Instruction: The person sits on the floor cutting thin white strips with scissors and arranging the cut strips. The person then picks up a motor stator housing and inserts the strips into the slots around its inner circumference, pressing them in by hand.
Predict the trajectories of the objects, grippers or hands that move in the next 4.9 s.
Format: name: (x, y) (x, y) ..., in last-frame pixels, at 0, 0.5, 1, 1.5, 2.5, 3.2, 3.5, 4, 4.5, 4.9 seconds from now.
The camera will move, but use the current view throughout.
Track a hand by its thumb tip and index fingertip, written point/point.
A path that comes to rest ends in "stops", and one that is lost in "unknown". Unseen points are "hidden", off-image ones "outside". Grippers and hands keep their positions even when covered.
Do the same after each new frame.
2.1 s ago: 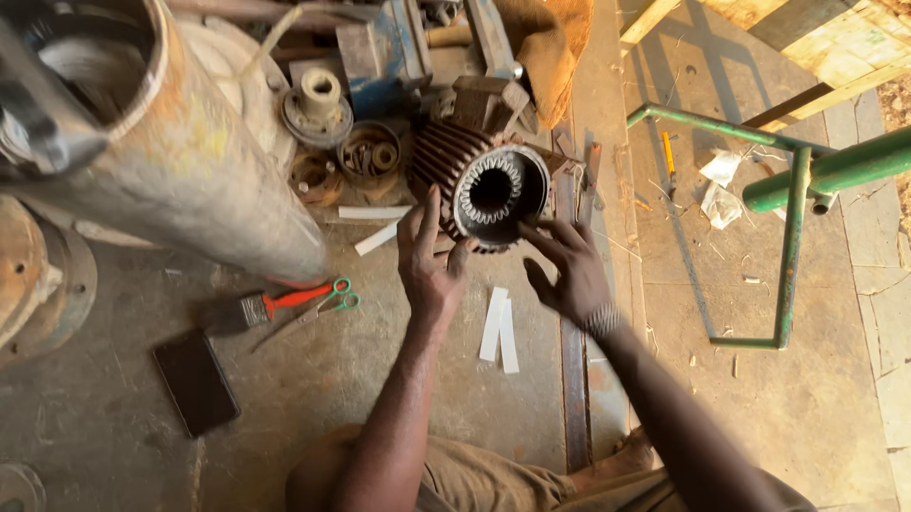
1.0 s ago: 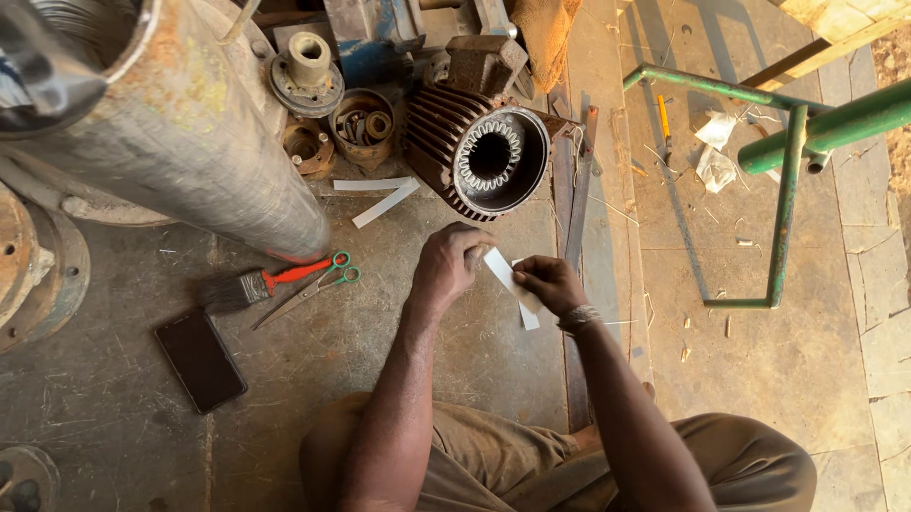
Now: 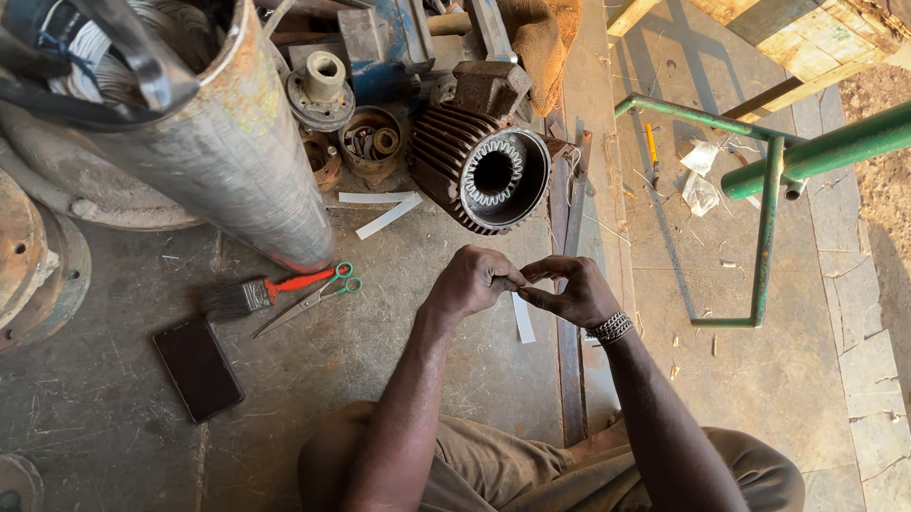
white insulation strip: (515, 284) (537, 198) hidden hidden hidden hidden hidden hidden hidden hidden
left hand: (515, 282)/(524, 280) (526, 245)/(531, 233) (546, 215)/(565, 200) (539, 207)/(556, 183) (527, 187)/(547, 172) (488, 225)/(443, 170) stops
right hand: (524, 295)/(524, 278) (527, 200)/(530, 190) (519, 190)/(526, 190) (518, 186)/(523, 182) (506, 192)/(515, 181) (522, 196)/(529, 195) (519, 190)/(529, 192) (517, 198)/(524, 193) (521, 199)/(522, 196) (518, 203)/(533, 207)

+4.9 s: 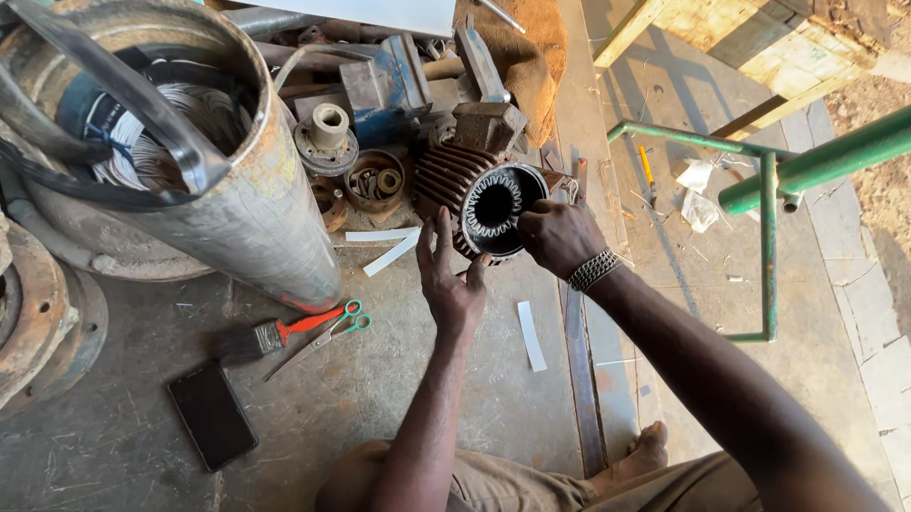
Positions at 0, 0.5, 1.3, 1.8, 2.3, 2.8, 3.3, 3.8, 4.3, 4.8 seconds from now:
white insulation strip: (530, 336) (530, 336) (530, 336) (530, 336) (530, 336) (530, 336) (530, 336) (507, 303) (521, 318) (533, 262)
left hand: (490, 258)/(445, 206) (491, 258)/(445, 208) (490, 258)/(440, 211) (489, 256)/(434, 211) (479, 251)/(427, 206) (473, 232)/(429, 190) (482, 285)/(461, 277) (494, 306)/(499, 293) (517, 312)/(524, 311) (519, 284)/(522, 271)
right hand: (520, 232)/(534, 236) (512, 219)/(517, 224) (536, 250)/(519, 223) (542, 242)/(517, 221) (547, 232)/(510, 216) (531, 225)/(500, 207) (516, 307)/(530, 285) (506, 314)/(509, 299) (526, 328)/(522, 310) (537, 268)/(541, 259)

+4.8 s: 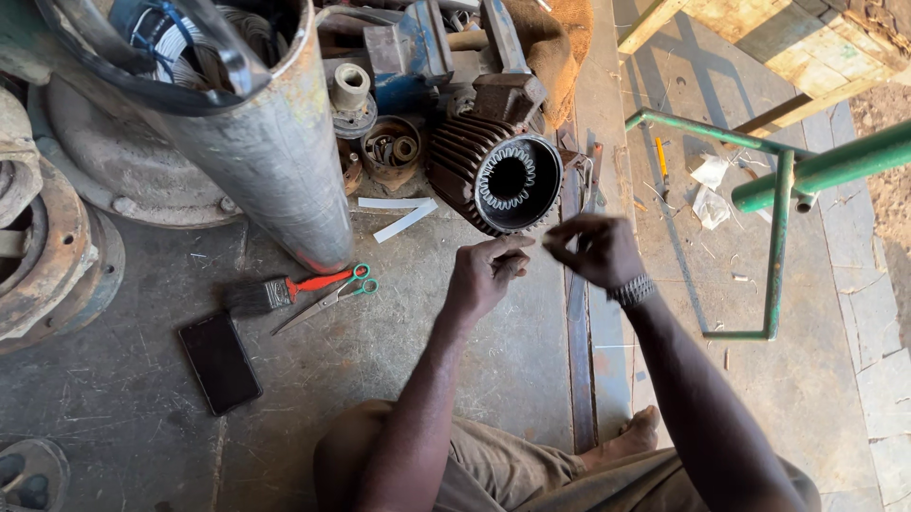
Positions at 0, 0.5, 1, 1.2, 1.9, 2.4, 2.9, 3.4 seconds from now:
left hand: (526, 261)/(531, 249) (568, 225)/(579, 212) (572, 207)/(587, 187) (569, 208)/(583, 186) (564, 205)/(577, 180) (553, 192)/(567, 163) (559, 190)/(577, 162) (514, 217)/(478, 170)
right hand: (546, 246)/(550, 238) (536, 195)/(537, 191) (534, 196)/(538, 191) (536, 193)/(535, 189) (538, 189)/(542, 184) (534, 175)/(542, 179) (544, 195)/(553, 189) (532, 191)/(539, 187)

